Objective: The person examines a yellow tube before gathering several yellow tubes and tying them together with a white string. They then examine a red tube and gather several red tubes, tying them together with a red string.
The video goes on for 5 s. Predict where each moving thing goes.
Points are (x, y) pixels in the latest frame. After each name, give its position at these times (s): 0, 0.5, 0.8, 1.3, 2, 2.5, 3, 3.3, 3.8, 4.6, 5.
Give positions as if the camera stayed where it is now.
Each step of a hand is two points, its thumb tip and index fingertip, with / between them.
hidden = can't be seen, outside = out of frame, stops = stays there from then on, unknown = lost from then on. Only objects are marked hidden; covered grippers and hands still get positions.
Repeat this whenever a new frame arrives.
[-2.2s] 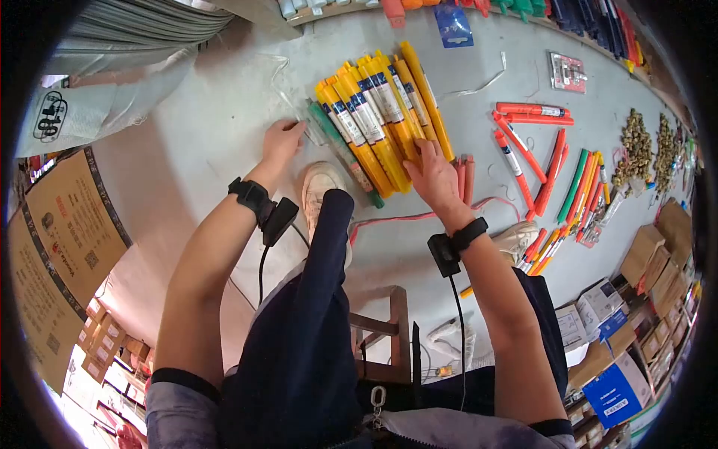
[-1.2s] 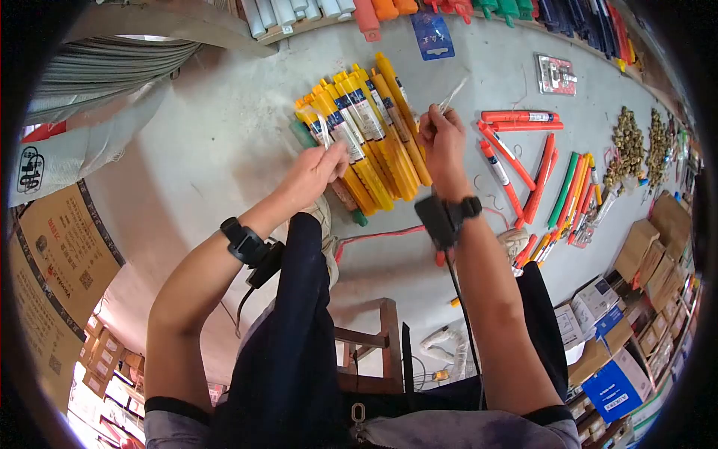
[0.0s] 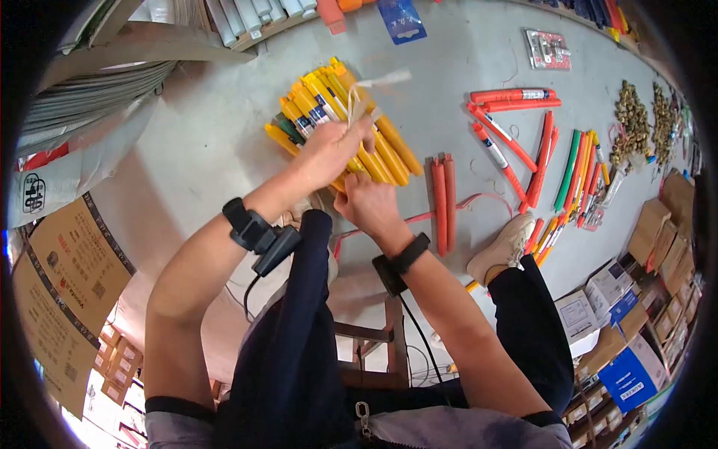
yellow tube with label: hidden hidden hidden hidden (586, 174) (586, 174) (586, 174) (581, 169) (573, 166) (565, 172) (568, 171)
white string: (355, 110) (387, 156) (388, 139) (315, 90) (337, 78) (353, 69) stops
white string: (379, 81) (398, 120) (397, 106) (355, 87) (426, 72) (477, 67) stops
bunch of yellow tubes: (342, 129) (339, 128) (340, 130) (369, 131) stops
left hand: (371, 119)/(364, 152) (385, 153)/(371, 166) (380, 139)/(379, 144) (342, 72)/(342, 86) (576, 147)/(578, 128) (539, 189)/(529, 185) (515, 190)/(506, 189) (510, 178)/(503, 178) (508, 96)/(501, 97) (527, 146)/(520, 147) (530, 149)/(525, 150)
right hand: (346, 195)/(356, 190) (376, 156)/(397, 127) (378, 162)/(405, 134) (428, 167)/(434, 149) (639, 231)/(639, 221) (589, 229)/(589, 226) (570, 200)/(577, 199) (574, 201)/(573, 199) (565, 198)/(565, 199) (552, 193)/(556, 191) (558, 191)/(556, 193)

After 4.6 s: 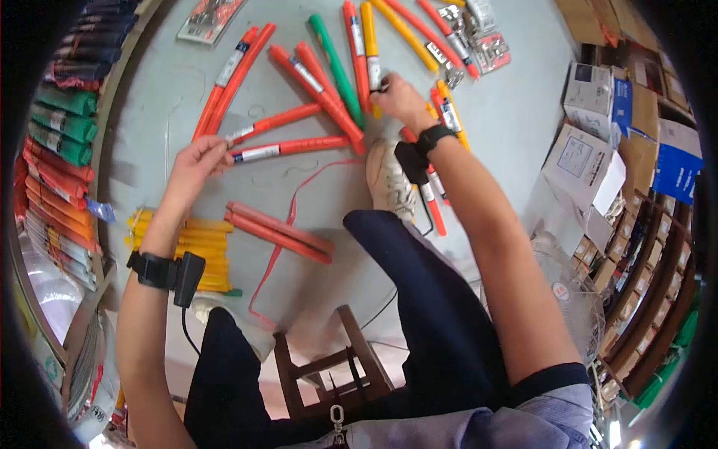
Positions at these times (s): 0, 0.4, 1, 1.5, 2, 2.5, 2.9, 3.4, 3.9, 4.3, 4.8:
yellow tube with label: (371, 58) (367, 57) (231, 143) (224, 158) (230, 169) (232, 175) (235, 175) (235, 177) (234, 171) (171, 186) (148, 267)
left hand: (224, 149)/(233, 149) (228, 148)/(237, 147) (239, 167)/(247, 152) (161, 143)/(178, 135) (169, 137)/(186, 130) (177, 135)/(193, 132) unknown
right hand: (376, 96)/(387, 85) (374, 90)/(383, 90) (278, 144)/(262, 126) (279, 176)/(285, 158) (273, 181)/(276, 191) (272, 193)/(275, 196) (272, 198)/(276, 197) (277, 201)/(279, 195) (278, 189)/(280, 186) (207, 193)/(217, 194) (178, 277)/(187, 270)

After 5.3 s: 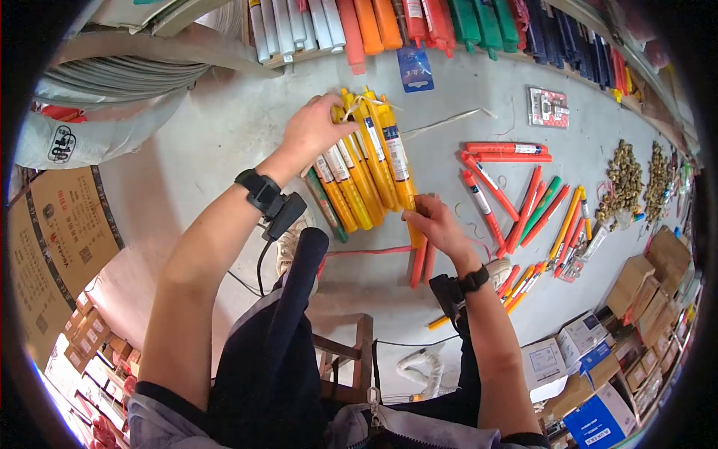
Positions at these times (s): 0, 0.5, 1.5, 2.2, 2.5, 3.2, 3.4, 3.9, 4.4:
yellow tube with label: (401, 168) (394, 146) (426, 172) stops
yellow tube with label: (567, 222) (567, 222) (569, 220) (555, 203) (514, 178) (471, 174) (473, 172) (474, 177) (471, 183)
white string: (355, 106) (364, 117) (426, 167) stops
left hand: (351, 119)/(340, 105) (357, 125)/(354, 125) (507, 194)/(503, 191) (530, 211)/(528, 202) (489, 201)/(491, 188) (454, 124)/(453, 129) (456, 122)/(456, 124) (464, 126)/(456, 126) (456, 124)/(445, 125)
right hand: (409, 216)/(411, 209) (394, 180)/(405, 170) (552, 246)/(564, 247) (534, 233)/(531, 230) (535, 207)/(547, 196) (484, 214)/(477, 218) (479, 210)/(473, 211) (482, 211)/(472, 216) (472, 222)/(470, 220)

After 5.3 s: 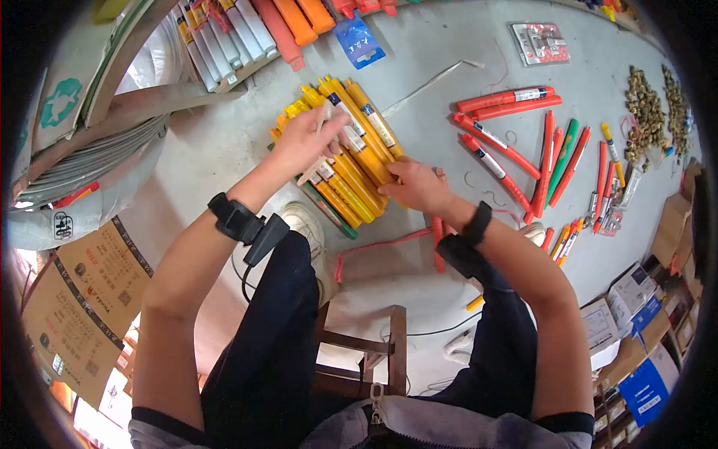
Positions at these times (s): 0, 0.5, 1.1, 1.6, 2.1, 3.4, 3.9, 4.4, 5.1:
red tube with label: (571, 167) (571, 167) (573, 161) (515, 148) (507, 144) (483, 157) (478, 153) (476, 153) (448, 143)
white string: (322, 121) (342, 150) stops
left hand: (347, 116)/(345, 131) (405, 111)/(406, 101) (535, 181)/(528, 177) (527, 122)/(526, 129) (505, 97)/(506, 117) (484, 112)/(482, 127) (477, 107)/(476, 122) (476, 111)/(476, 125) (449, 97)/(444, 108)
right hand: (384, 194)/(397, 185) (519, 175)/(518, 165) (554, 198)/(557, 199) (524, 209)/(534, 197) (521, 203)/(528, 193) (497, 210)/(504, 197) (491, 210)/(501, 196) (490, 209)/(500, 196) (530, 153)/(535, 149)

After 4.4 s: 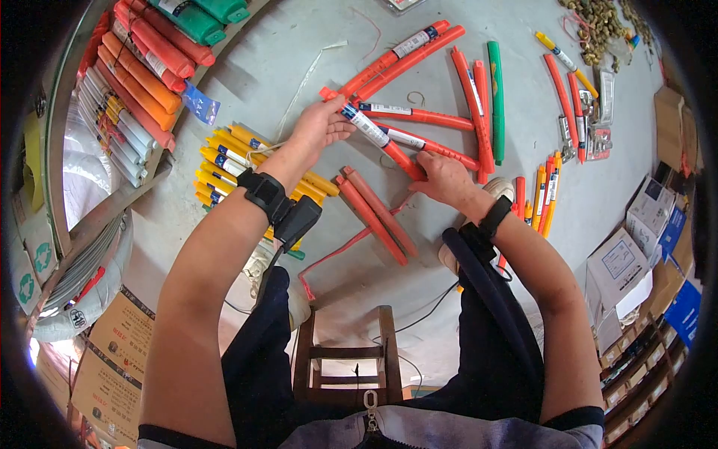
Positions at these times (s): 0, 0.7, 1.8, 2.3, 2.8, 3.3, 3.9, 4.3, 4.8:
red tube with label: (376, 135) (338, 140) (368, 112) stops
left hand: (343, 95)/(354, 109) (312, 97)/(318, 107) (163, 247)/(172, 255) (200, 304)/(204, 302) (141, 395)/(145, 387) outside outside outside (156, 434)/(152, 424)
right hand: (418, 187)/(426, 169) (432, 108)/(437, 101) (423, 136)/(419, 121) (589, 261)/(592, 255) (517, 361)/(519, 357) (483, 354)/(485, 346) (476, 361)/(477, 350) (485, 372)/(488, 358) (511, 383)/(515, 376)

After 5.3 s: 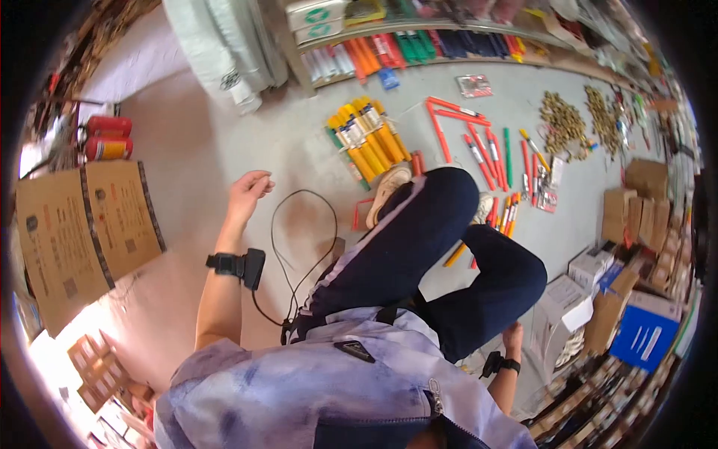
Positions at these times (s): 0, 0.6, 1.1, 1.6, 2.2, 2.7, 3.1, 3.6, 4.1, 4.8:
red tube with label: (439, 132) (439, 132) (439, 132) (439, 132) (439, 132) (439, 132) (439, 132) (439, 129) (450, 146) (461, 148)
left hand: (265, 178)/(270, 173) (249, 244)/(252, 248) (239, 264)/(242, 261) (285, 221)/(286, 222) (419, 155)/(417, 155) (397, 157)/(395, 158) (444, 145)/(440, 146) (448, 144)/(444, 145) (451, 134)/(446, 137) (465, 141)/(464, 142)
right hand: (507, 324)/(507, 322) (526, 318)/(530, 311) (518, 320)/(518, 317) (501, 323)/(501, 319) (480, 200)/(480, 200) (453, 197)/(452, 197) (481, 193)/(484, 193) (450, 160)/(454, 157) (461, 172)/(468, 168) (465, 180)/(469, 179)

